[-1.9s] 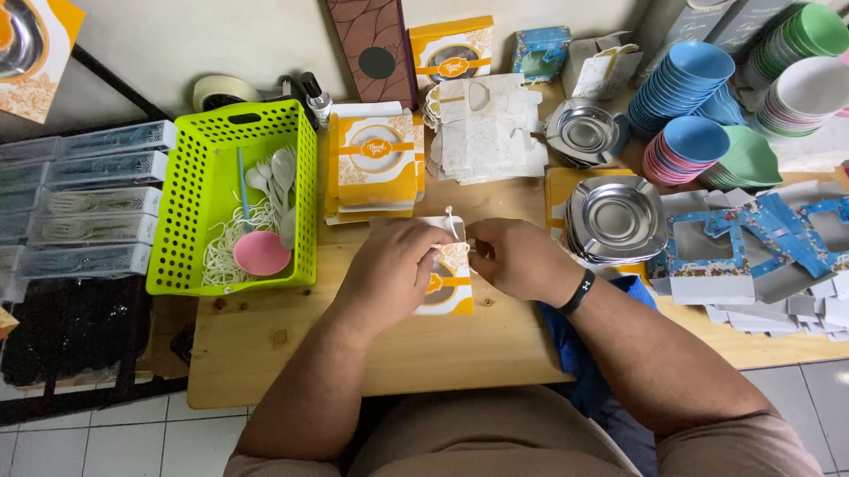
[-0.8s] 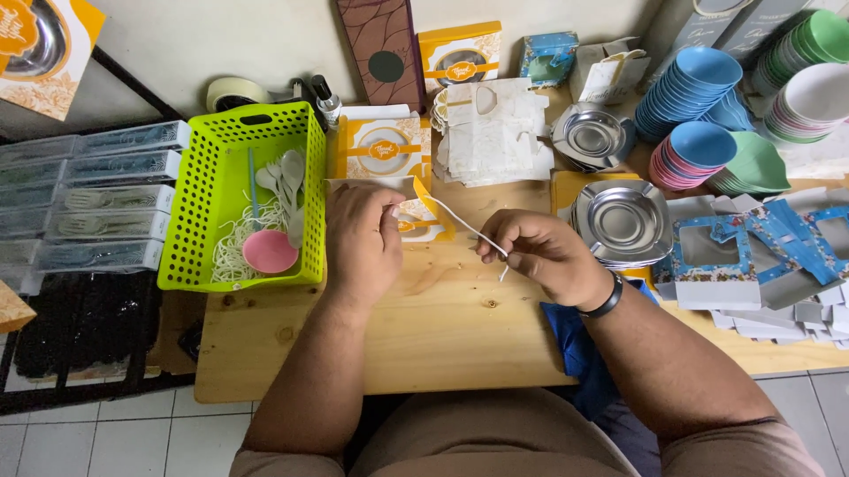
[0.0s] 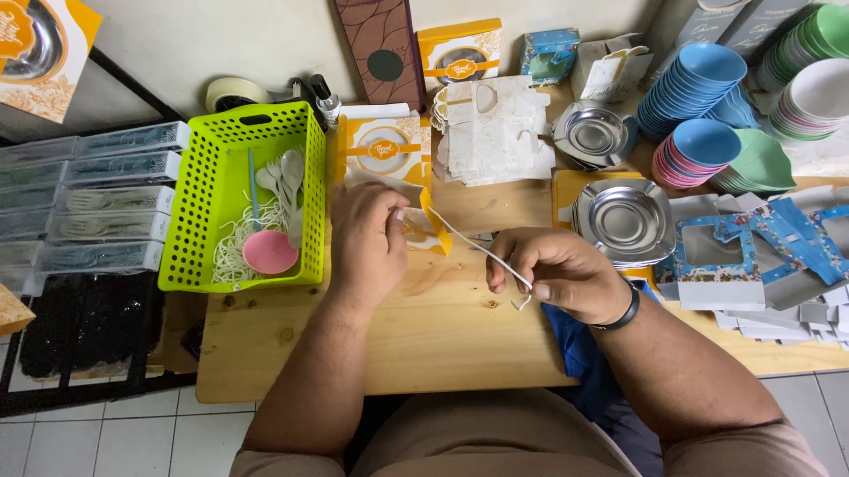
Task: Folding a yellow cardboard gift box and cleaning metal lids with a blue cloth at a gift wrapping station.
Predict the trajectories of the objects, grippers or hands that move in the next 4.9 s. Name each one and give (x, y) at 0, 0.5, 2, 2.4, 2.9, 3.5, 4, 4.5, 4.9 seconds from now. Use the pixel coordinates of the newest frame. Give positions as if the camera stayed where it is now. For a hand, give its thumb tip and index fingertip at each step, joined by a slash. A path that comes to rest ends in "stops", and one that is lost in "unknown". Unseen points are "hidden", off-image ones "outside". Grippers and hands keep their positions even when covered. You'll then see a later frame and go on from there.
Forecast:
yellow and white cardboard gift box: (415, 223) (434, 229) (444, 241) (451, 252) (455, 248) (448, 235) (453, 239) stops
white string handle: (483, 250) (518, 255) (475, 280) (488, 278) (503, 276) (495, 266) (503, 273) stops
left hand: (398, 208)/(404, 202) (420, 220)/(424, 203) (447, 233)/(419, 180) (426, 214)/(419, 181) (428, 226)/(426, 201) (430, 219)/(418, 192) (431, 222)/(427, 200) (421, 218)/(414, 196) (431, 220)/(410, 189)
right hand: (532, 299)/(527, 296) (546, 285)/(541, 281) (471, 284)/(455, 223) (473, 268)/(452, 238) (500, 249)/(468, 226) (494, 236)/(488, 207) (484, 231)/(485, 216) (486, 231)/(493, 207) (489, 233)/(502, 191)

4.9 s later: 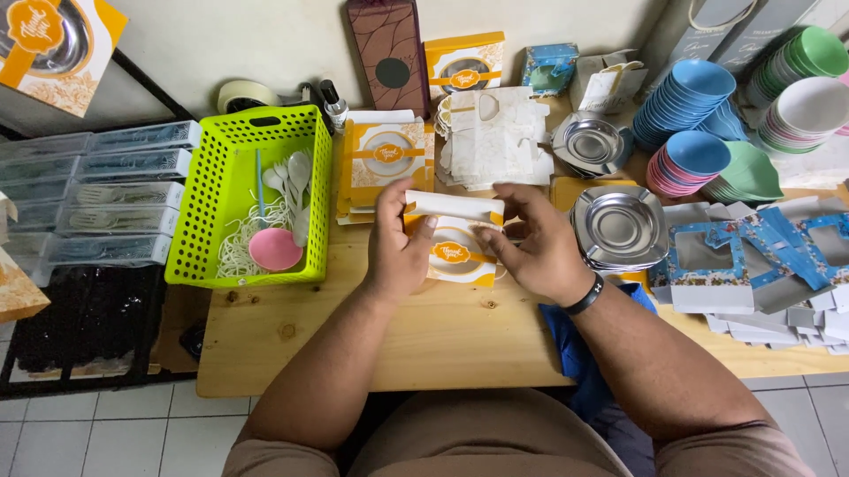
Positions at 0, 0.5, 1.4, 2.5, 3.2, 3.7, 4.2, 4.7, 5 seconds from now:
yellow and white cardboard gift box: (455, 240) (465, 258) (463, 249) (465, 259) (460, 255) (465, 254) (441, 263) (403, 309) (397, 335)
white string handle: (501, 273) (503, 273) (506, 274) hidden hidden hidden hidden (477, 333) (488, 349)
left hand: (433, 219)/(413, 189) (453, 228)/(437, 212) (440, 228)/(438, 194) (444, 229)/(447, 199) (436, 224)/(437, 188) (499, 316)/(430, 218) (477, 300)/(392, 229) (401, 376)/(392, 263) (405, 421)/(362, 272)
right hand: (489, 232)/(502, 193) (489, 227)/(496, 218) (493, 232)/(483, 215) (488, 243)/(487, 225) (482, 238)/(464, 209) (488, 215)/(468, 203) (469, 296)/(473, 278) (534, 338)/(506, 323) (602, 348)/(569, 328)

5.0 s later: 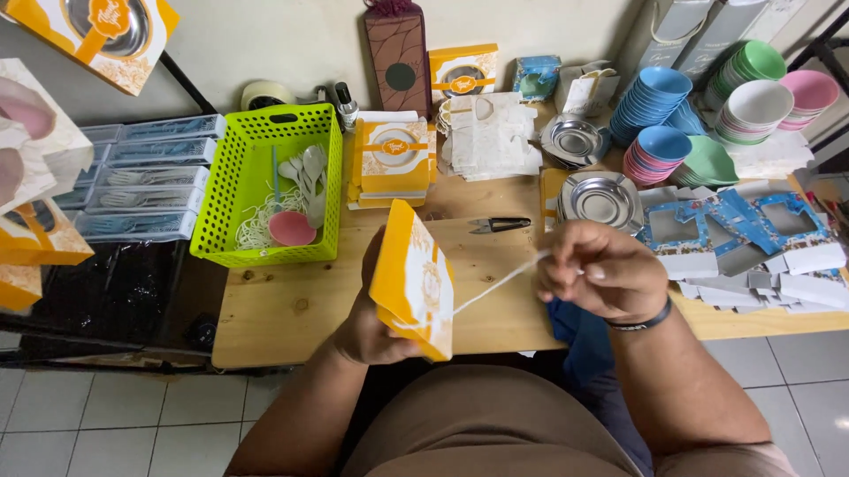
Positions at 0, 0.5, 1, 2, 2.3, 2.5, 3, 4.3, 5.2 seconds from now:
yellow and white cardboard gift box: (414, 280) (460, 298) (460, 271) (449, 255) (454, 258) (459, 244) (459, 271) (462, 290) (467, 306)
white string handle: (494, 288) (500, 251) (476, 213) (477, 231) (486, 254) (498, 256) (475, 276) (444, 299) (512, 326)
left hand: (421, 355)/(383, 225) (456, 334)/(464, 277) (465, 312)/(465, 241) (446, 274)/(451, 242) (437, 263)/(451, 246) (430, 277)/(455, 259) (424, 313)/(445, 283) (429, 339)/(454, 312) (465, 359)/(480, 335)
right hand: (591, 279)/(562, 265) (498, 233)/(486, 241) (476, 239)/(471, 208) (501, 229)/(461, 223) (498, 246)/(478, 243) (509, 247)/(497, 248) (488, 271)/(484, 268) (481, 303)/(478, 297) (506, 329)/(499, 321)

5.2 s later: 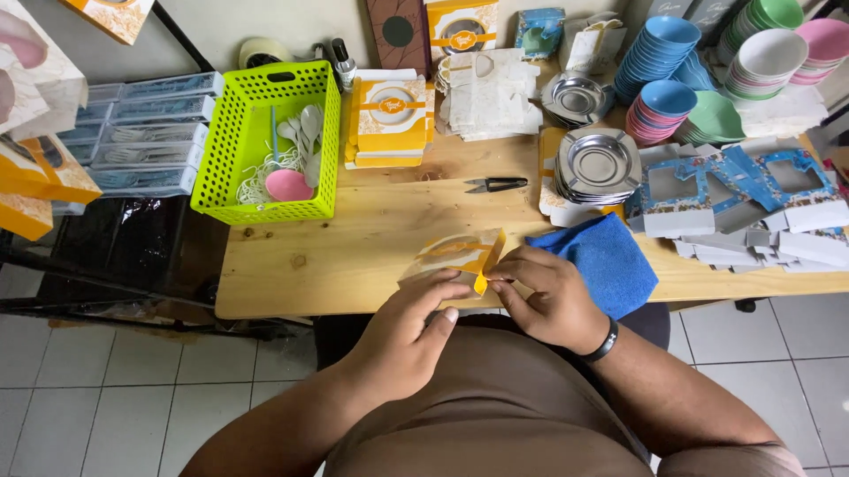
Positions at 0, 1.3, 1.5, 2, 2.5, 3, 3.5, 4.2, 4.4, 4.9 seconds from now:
yellow and white cardboard gift box: (455, 260) (458, 256) (455, 259) (427, 254) (432, 254) (433, 252) (431, 253) (435, 179) (446, 127) (466, 81)
white string handle: (499, 280) (493, 289) (489, 290) hidden hidden hidden hidden hidden hidden (458, 148)
left hand: (452, 311)/(467, 289) (467, 318)/(476, 299) (460, 315)/(465, 289) (461, 309)/(456, 287) (451, 313)/(457, 288) (449, 307)/(451, 284) (450, 309)/(456, 292) (451, 246)/(446, 247) (448, 194)/(444, 196) (442, 142)/(440, 142)
right hand: (493, 283)/(487, 275) (487, 287)/(483, 286) (482, 287)/(481, 294) (468, 291)/(469, 289) (469, 282)/(465, 277) (464, 284)/(462, 280) (465, 283)/(467, 267) (460, 236)/(463, 228) (464, 189)/(470, 184) (470, 147)/(470, 145)

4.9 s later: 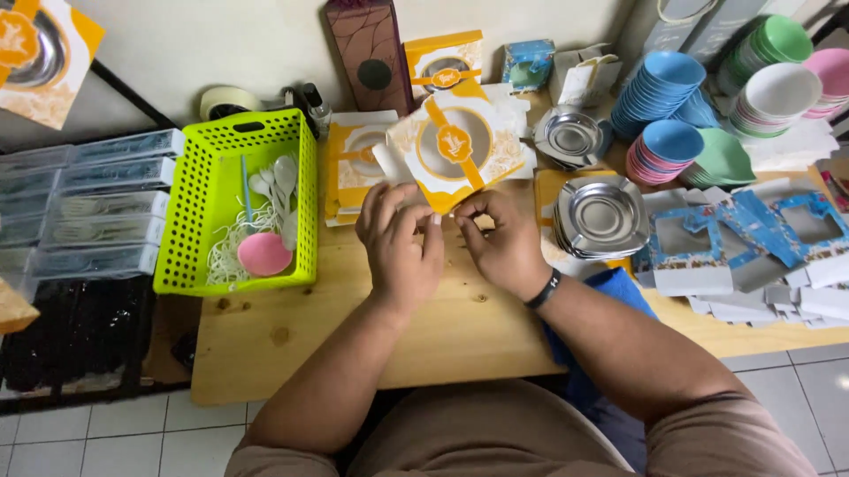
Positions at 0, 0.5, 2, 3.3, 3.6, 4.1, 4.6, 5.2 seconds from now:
yellow and white cardboard gift box: (454, 146) (452, 175) (449, 172) (461, 180) (461, 181) (462, 182) (462, 182) (461, 170)
white string handle: (450, 216) (453, 219) (453, 215) (474, 209) (473, 212) hidden hidden hidden
left hand: (431, 213)/(429, 216) (437, 216)/(436, 216) (438, 217)/(438, 203) (455, 230)/(458, 214) (455, 230)/(459, 216) (453, 233)/(458, 218) (456, 234)/(460, 216) (471, 244)/(472, 216)
right hand: (462, 213)/(463, 212) (462, 214)/(464, 214) (474, 215)/(474, 206) (482, 206)/(483, 202) stops

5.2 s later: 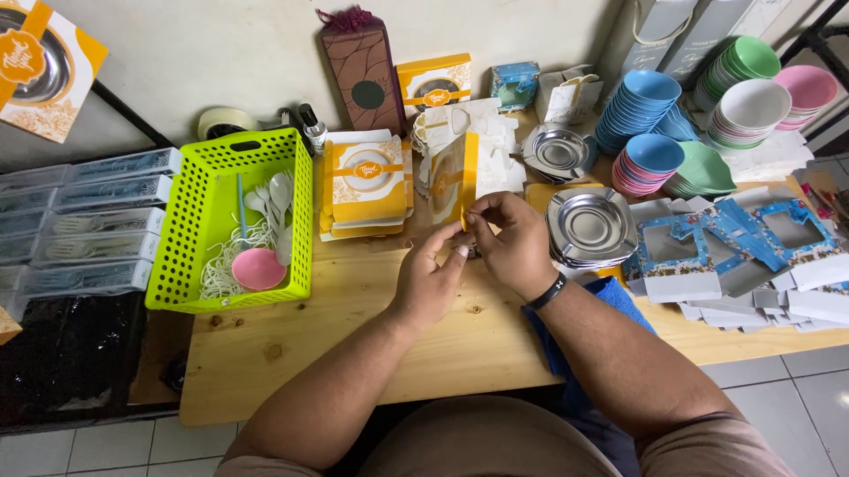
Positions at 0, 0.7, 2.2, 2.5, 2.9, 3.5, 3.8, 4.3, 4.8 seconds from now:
yellow and white cardboard gift box: (454, 182) (457, 193) (460, 193) (461, 192) (467, 191) (463, 189) (463, 188) (458, 187) (431, 188)
left hand: (465, 254)/(466, 227) (451, 243)/(450, 238) (446, 237)/(443, 235) (447, 237)/(445, 235) (451, 238)/(449, 237) (455, 239)/(454, 242) (450, 241)/(449, 233) (449, 240)/(441, 234) (446, 244)/(450, 229)
right hand: (475, 214)/(476, 210) (465, 222)/(467, 217) (462, 239)/(475, 220) (470, 228)/(471, 221) stops

